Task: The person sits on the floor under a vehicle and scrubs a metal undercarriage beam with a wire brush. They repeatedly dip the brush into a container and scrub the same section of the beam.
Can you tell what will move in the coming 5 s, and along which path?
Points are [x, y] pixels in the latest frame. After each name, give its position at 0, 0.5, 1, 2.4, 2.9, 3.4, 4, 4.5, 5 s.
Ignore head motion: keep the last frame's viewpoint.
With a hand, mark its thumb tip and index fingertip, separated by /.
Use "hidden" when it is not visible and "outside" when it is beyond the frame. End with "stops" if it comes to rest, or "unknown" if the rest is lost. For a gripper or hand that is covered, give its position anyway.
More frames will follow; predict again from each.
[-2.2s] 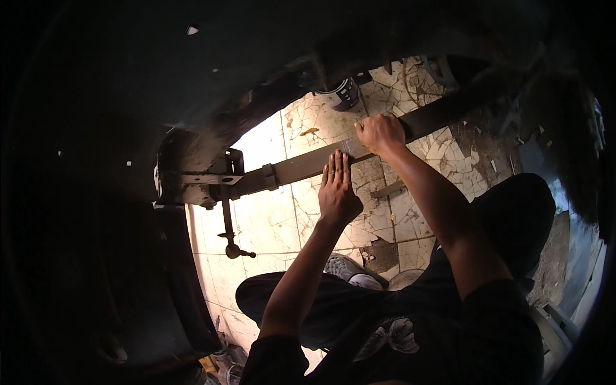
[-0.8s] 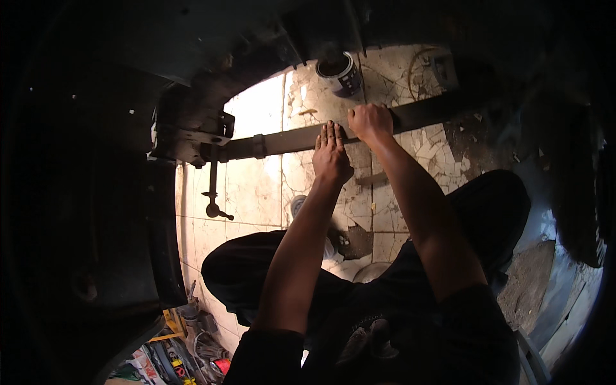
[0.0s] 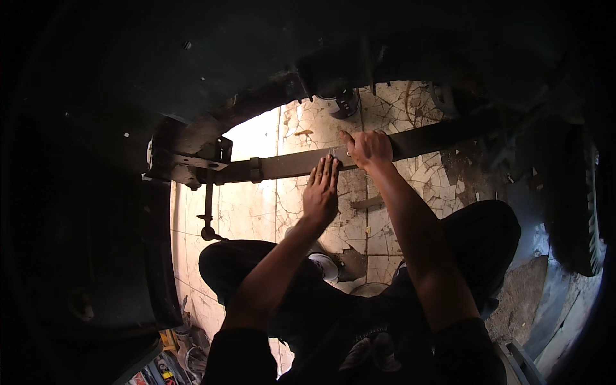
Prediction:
left hand: [328, 187]/[333, 156] [338, 190]/[337, 153] [336, 175]/[331, 141] [321, 194]/[303, 161] [304, 192]/[281, 153] [290, 200]/[277, 164] [274, 181]/[272, 152] [288, 180]/[272, 149] [288, 177]/[276, 149]

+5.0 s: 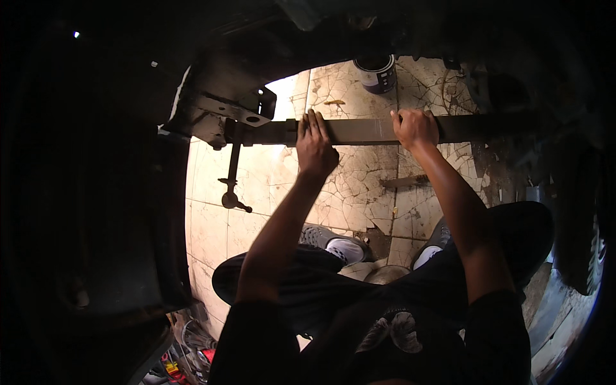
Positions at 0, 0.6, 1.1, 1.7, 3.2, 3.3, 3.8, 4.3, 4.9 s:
wooden-handled wire brush: [403, 182] [403, 182] [403, 182] [376, 196] [395, 143] [340, 141] [266, 162] [263, 158] [259, 155]
small dark piece of sandpaper: hidden hidden [368, 219] [380, 218] hidden hidden [297, 210] [285, 217] [293, 215]
left hand: [325, 146]/[316, 114] [323, 155]/[332, 142] [364, 219]/[365, 210] [368, 211]/[375, 203] [365, 187]/[374, 185] [351, 189]/[358, 183] [285, 203]/[283, 195] [272, 209]/[274, 203] [279, 208]/[283, 202]
right hand: [393, 112]/[402, 120] [393, 113]/[400, 121] [395, 184]/[380, 168] [393, 197]/[389, 183] [421, 169]/[426, 136] [383, 172]/[382, 137] [318, 175]/[324, 141] [308, 169]/[318, 137] [306, 163]/[313, 128]

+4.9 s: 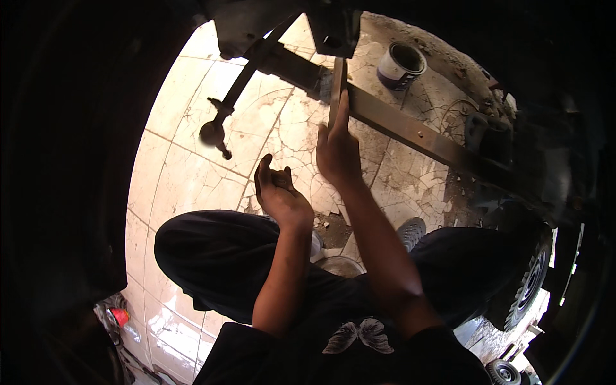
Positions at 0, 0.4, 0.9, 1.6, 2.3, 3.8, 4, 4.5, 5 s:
wooden-handled wire brush: [337, 91] [323, 94] [319, 70] [292, 66] [296, 67] [448, 118] [457, 122] [419, 132] [459, 151]
small dark piece of sandpaper: [275, 179] [278, 179] [280, 176] [265, 185] [239, 204] hidden hidden hidden hidden
left hand: [261, 165]/[266, 158] [263, 163]/[267, 157] [263, 163]/[267, 156] [251, 170]/[254, 165] [229, 185]/[228, 183] [328, 138]/[333, 138] [377, 161]/[373, 154] [382, 168]/[374, 166] [380, 175]/[367, 163]
right hand: [318, 123]/[347, 90] [317, 137]/[339, 98] [313, 120]/[330, 76] [281, 118]/[300, 71] [258, 92]/[297, 61] [434, 148]/[450, 130] [454, 163]/[475, 139] [402, 165]/[424, 142] [448, 181]/[461, 159]

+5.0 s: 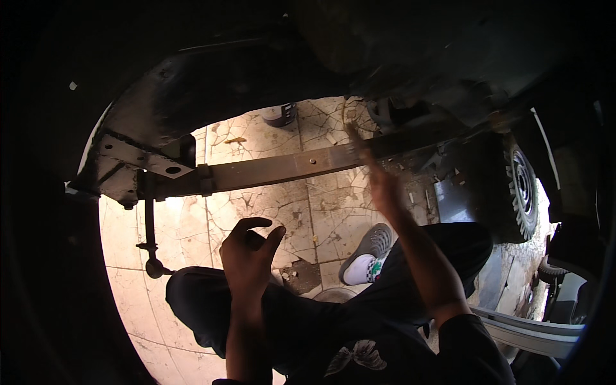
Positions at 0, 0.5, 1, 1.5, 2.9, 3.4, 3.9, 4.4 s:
wooden-handled wire brush: [360, 146] [297, 161] [282, 165] [225, 173] [217, 157] [212, 155] [247, 170] [225, 165]
left hand: [282, 231]/[269, 226] [277, 226]/[266, 224] [206, 232]/[209, 222] [178, 251]/[187, 243] [170, 257]/[175, 249] [169, 256]/[178, 256] [171, 264]/[179, 258] [167, 258]/[176, 256]
right hand: [367, 178]/[367, 152] [300, 188]/[310, 159] [284, 193]/[291, 164] [224, 208]/[236, 174] [216, 193]/[228, 156] [222, 190]/[223, 154] [278, 177]/[251, 168] [254, 176]/[231, 163]

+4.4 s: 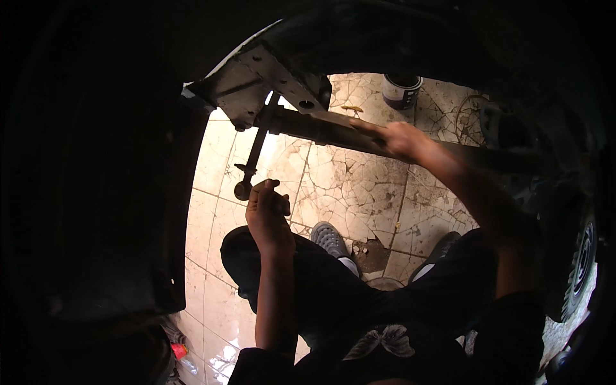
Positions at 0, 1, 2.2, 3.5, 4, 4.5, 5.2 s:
wooden-handled wire brush: [346, 123] [333, 123] [332, 123] [324, 124] [335, 145] [333, 119] [334, 146]
left hand: [265, 184]/[273, 186] [290, 175]/[295, 175] [294, 173]/[300, 174] [281, 158]/[285, 162] [296, 138]/[299, 143] [297, 127]/[304, 124] [288, 134]/[296, 136]
right hand: [371, 143]/[352, 123] [362, 140]/[341, 124] [364, 132]/[337, 123] [331, 162]/[332, 118] [344, 182]/[340, 142] [333, 154]/[342, 120] [327, 183]/[347, 150]

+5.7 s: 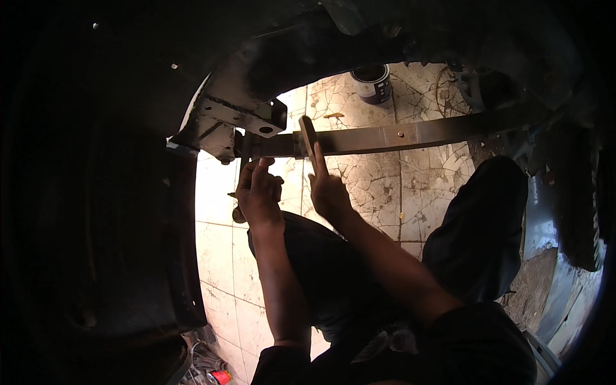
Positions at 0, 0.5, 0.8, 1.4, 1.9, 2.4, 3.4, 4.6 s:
wooden-handled wire brush: [310, 141] [306, 135] [306, 135] [306, 140] [313, 136] [399, 187] [415, 192] [415, 192]
left hand: [260, 158]/[266, 162] [259, 159]/[265, 164] [252, 170]/[261, 170] [239, 189]/[246, 185] [255, 173]/[263, 171] [280, 163]/[285, 164] [371, 164]/[364, 157] [356, 163]/[352, 157]
right hand: [308, 178]/[320, 146] [305, 171]/[316, 138] [306, 172]/[314, 139] [340, 148]/[315, 138] [345, 153]/[320, 133] [416, 210]/[408, 185] [359, 185]/[354, 174] [382, 176]/[382, 169]

